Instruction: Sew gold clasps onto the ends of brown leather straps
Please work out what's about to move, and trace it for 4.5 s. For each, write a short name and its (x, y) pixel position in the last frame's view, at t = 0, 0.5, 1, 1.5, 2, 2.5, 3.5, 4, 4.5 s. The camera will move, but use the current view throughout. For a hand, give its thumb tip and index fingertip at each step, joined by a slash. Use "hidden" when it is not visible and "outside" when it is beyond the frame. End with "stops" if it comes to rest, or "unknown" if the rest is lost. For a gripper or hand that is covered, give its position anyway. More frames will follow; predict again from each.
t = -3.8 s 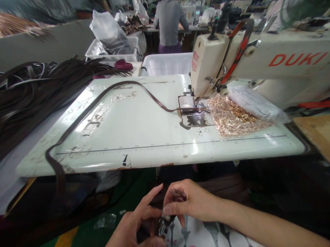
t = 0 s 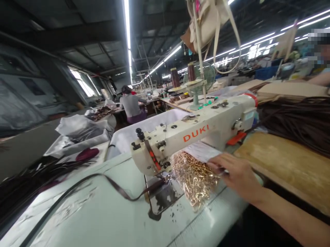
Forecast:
brown leather strap with gold clasp: (75, 185) (86, 175) (102, 163) (112, 157) (110, 158) (109, 160) (112, 159) (117, 158) (103, 166)
metal thread snips: (223, 170) (196, 186) (172, 201) (170, 193) hidden hidden (173, 192) hidden hidden
right hand: (211, 167)/(208, 166) (172, 176)/(170, 176) (169, 194)/(171, 189) (172, 185)/(170, 185) (171, 178)/(170, 179) (171, 183)/(169, 183) (170, 184)/(170, 185) (168, 179)/(169, 179) (171, 179)/(169, 177)

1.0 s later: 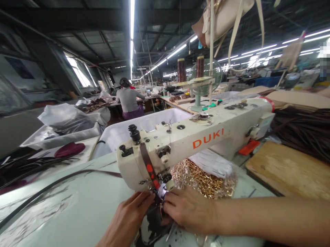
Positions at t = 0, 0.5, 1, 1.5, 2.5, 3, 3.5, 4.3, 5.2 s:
brown leather strap with gold clasp: (64, 178) (86, 168) (83, 169) (79, 173) (85, 171) (96, 168) (66, 182) outside (49, 189)
metal thread snips: (170, 230) (167, 216) hidden hidden (171, 216) hidden hidden hidden hidden
left hand: (146, 206)/(156, 196) (147, 208)/(157, 197) (148, 208)/(157, 197) (147, 207)/(157, 197) (148, 203)/(158, 196) (144, 205)/(156, 194) (149, 195)/(153, 191) (145, 198)/(152, 193) (153, 197)/(155, 194)
right hand: (166, 219)/(169, 210) (170, 203)/(167, 203) (170, 193)/(168, 194) (169, 201)/(167, 200) (168, 203)/(168, 204) (166, 195)/(167, 194) (170, 194)/(166, 192) (169, 200)/(164, 200) (167, 192)/(168, 189)

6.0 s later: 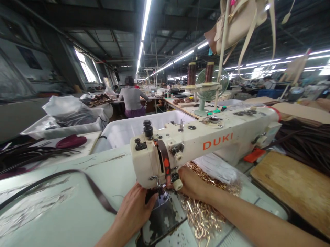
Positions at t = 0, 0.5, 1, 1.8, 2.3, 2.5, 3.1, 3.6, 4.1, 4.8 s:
brown leather strap with gold clasp: (59, 173) (63, 172) (67, 173) (56, 212) (58, 207) (58, 207) (50, 209) (43, 212) (45, 218) (53, 215)
left hand: (153, 194)/(152, 190) (154, 194)/(152, 190) (154, 194)/(153, 191) (157, 212)/(156, 204) (149, 206)/(161, 194) (149, 203)/(158, 194) (157, 212)/(150, 207) (157, 210)/(148, 205) (155, 208)/(151, 201) (146, 204)/(157, 194)

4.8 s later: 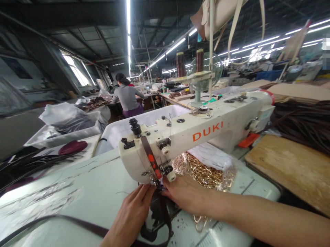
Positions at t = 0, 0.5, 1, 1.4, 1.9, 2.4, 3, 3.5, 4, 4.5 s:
brown leather strap with gold clasp: (57, 216) (57, 220) (62, 220) (57, 222) (61, 223) (165, 207) (166, 208) (168, 212) (169, 215) (169, 215)
metal thread snips: hidden hidden hidden hidden hidden (175, 195) (175, 198) (177, 199) (176, 199) (179, 202)
left hand: (145, 197)/(156, 187) (151, 192)/(155, 187) (152, 189)/(152, 190) (153, 190)/(153, 192) (155, 219)/(148, 225) (167, 223)/(162, 193) (152, 216)/(166, 194) (151, 216)/(164, 198) (167, 240)/(165, 196) (167, 239)/(165, 195)
right hand: (163, 195)/(157, 180) (163, 192)/(159, 183) (170, 189)/(160, 185) (170, 192)/(158, 185) (168, 199)/(174, 182) (179, 189)/(172, 190) (179, 192)/(170, 193) (179, 192)/(171, 195) (179, 192)/(170, 197) (172, 207)/(180, 201)

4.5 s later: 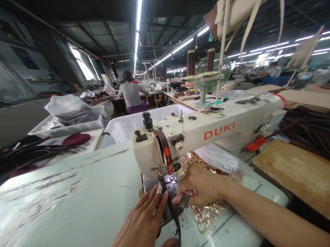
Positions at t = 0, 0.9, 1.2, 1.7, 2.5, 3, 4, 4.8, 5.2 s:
left hand: (170, 237)/(169, 193) (169, 233)/(168, 197) (167, 227)/(168, 193) (168, 227)/(166, 194) (165, 225)/(167, 193) (168, 230)/(170, 196) (170, 236)/(167, 199) (169, 225)/(166, 193) (166, 221)/(167, 192)
right hand: (178, 204)/(186, 200) (179, 191)/(187, 191) stops

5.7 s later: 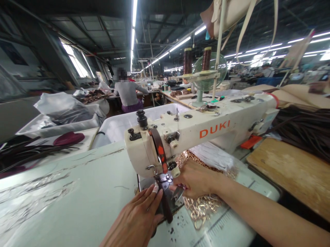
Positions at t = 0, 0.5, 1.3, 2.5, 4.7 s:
brown leather strap with gold clasp: (165, 204) (161, 190) (157, 180) (115, 167) hidden
left hand: (160, 215)/(164, 192) (157, 191)/(162, 189) (155, 180)/(159, 176) (147, 196)/(157, 183) unknown
right hand: (176, 190)/(183, 189) (175, 190)/(182, 189) (174, 189)/(180, 189) (175, 191)/(177, 190) (173, 193)/(176, 194)

